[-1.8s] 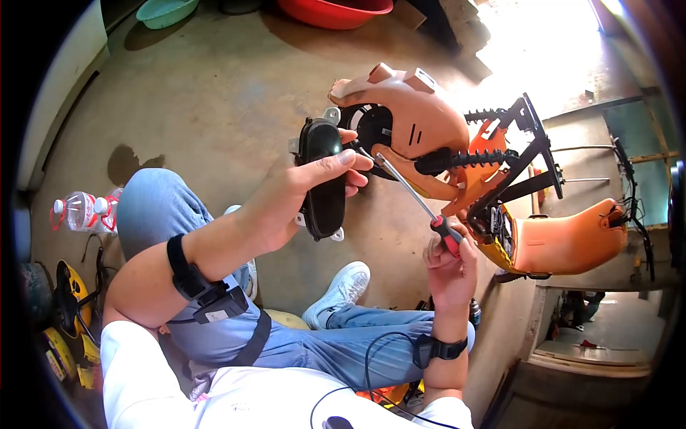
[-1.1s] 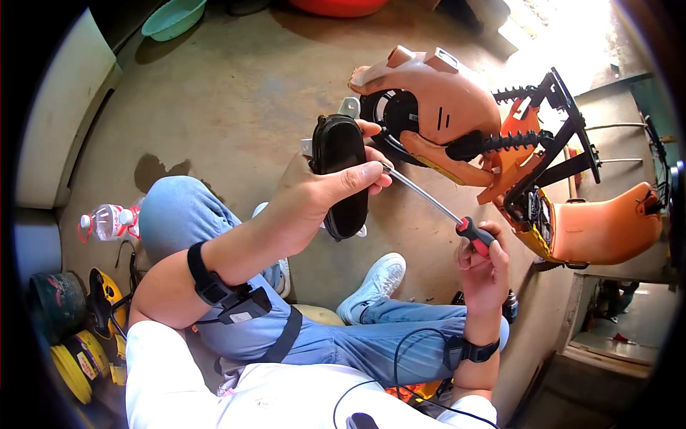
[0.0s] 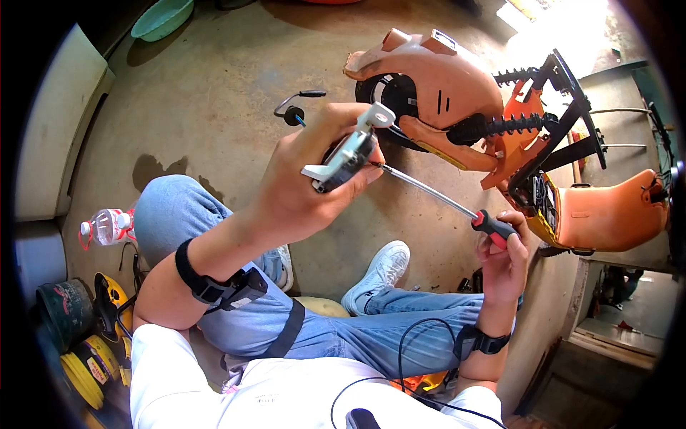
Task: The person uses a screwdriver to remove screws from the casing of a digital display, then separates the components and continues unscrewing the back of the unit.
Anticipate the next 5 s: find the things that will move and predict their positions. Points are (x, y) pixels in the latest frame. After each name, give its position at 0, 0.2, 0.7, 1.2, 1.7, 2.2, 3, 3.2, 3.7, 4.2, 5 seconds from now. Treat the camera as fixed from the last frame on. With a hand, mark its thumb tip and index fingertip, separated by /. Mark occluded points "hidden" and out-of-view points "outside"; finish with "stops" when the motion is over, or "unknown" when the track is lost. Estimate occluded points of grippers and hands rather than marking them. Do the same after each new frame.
black oval digital display unit: (347, 158) (366, 175) (365, 176) (337, 155) (349, 160) (352, 155) (340, 152) (344, 152) (368, 169) (378, 175) (396, 228)
red and black screwdriver: (457, 207) (455, 207) (453, 209) (464, 200) (461, 206) (457, 204) (449, 224) (456, 207) (451, 208) (449, 210) (438, 224)
left hand: (372, 168)/(378, 118) (354, 170)/(385, 132) (365, 174)/(382, 142) (380, 166)/(373, 113) (367, 127)/(373, 98) (335, 99)/(367, 77) (315, 89)/(360, 85) (319, 95)/(353, 70) (368, 149)/(359, 73) (387, 189)/(360, 73) (371, 211)/(460, 260)
right hand: (517, 234)/(502, 212) (511, 236)/(509, 208) (512, 226)/(504, 210) (526, 234)/(515, 213) (524, 241)/(513, 217) (517, 239)/(510, 216) (515, 242)/(504, 223) (518, 240)/(510, 218) (514, 244)/(506, 219) (513, 248)/(504, 221) (520, 237)/(493, 215)

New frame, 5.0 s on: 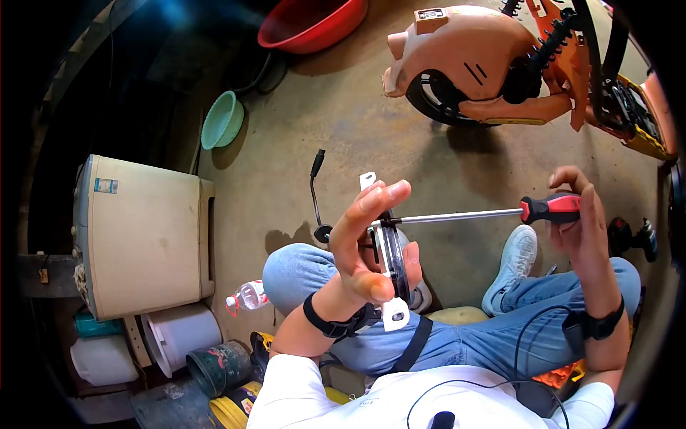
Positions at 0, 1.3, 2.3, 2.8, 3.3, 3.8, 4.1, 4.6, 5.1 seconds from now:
black oval digital display unit: (390, 253) (394, 253) (396, 249) (390, 244) (355, 221) (344, 227) (352, 231) (352, 245) (317, 299)
red and black screwdriver: (495, 213) (496, 211) (494, 200) (502, 199) (480, 194) (471, 223) (475, 231) (460, 285) outside
left hand: (403, 234)/(382, 283) (409, 236)/(397, 280) (410, 230)/(390, 231) (406, 236)/(369, 182) (381, 236)/(338, 154) (363, 247)/(368, 209) (365, 243)/(373, 208) (361, 255)/(375, 219) (318, 325)/(280, 214)
right hand: (587, 191)/(556, 174) (584, 192)/(553, 164) (576, 195)/(556, 172) (581, 187)/(556, 180) (563, 198)/(549, 170) (550, 234)/(555, 192) (553, 243)/(565, 203) (551, 306)/(579, 270) outside

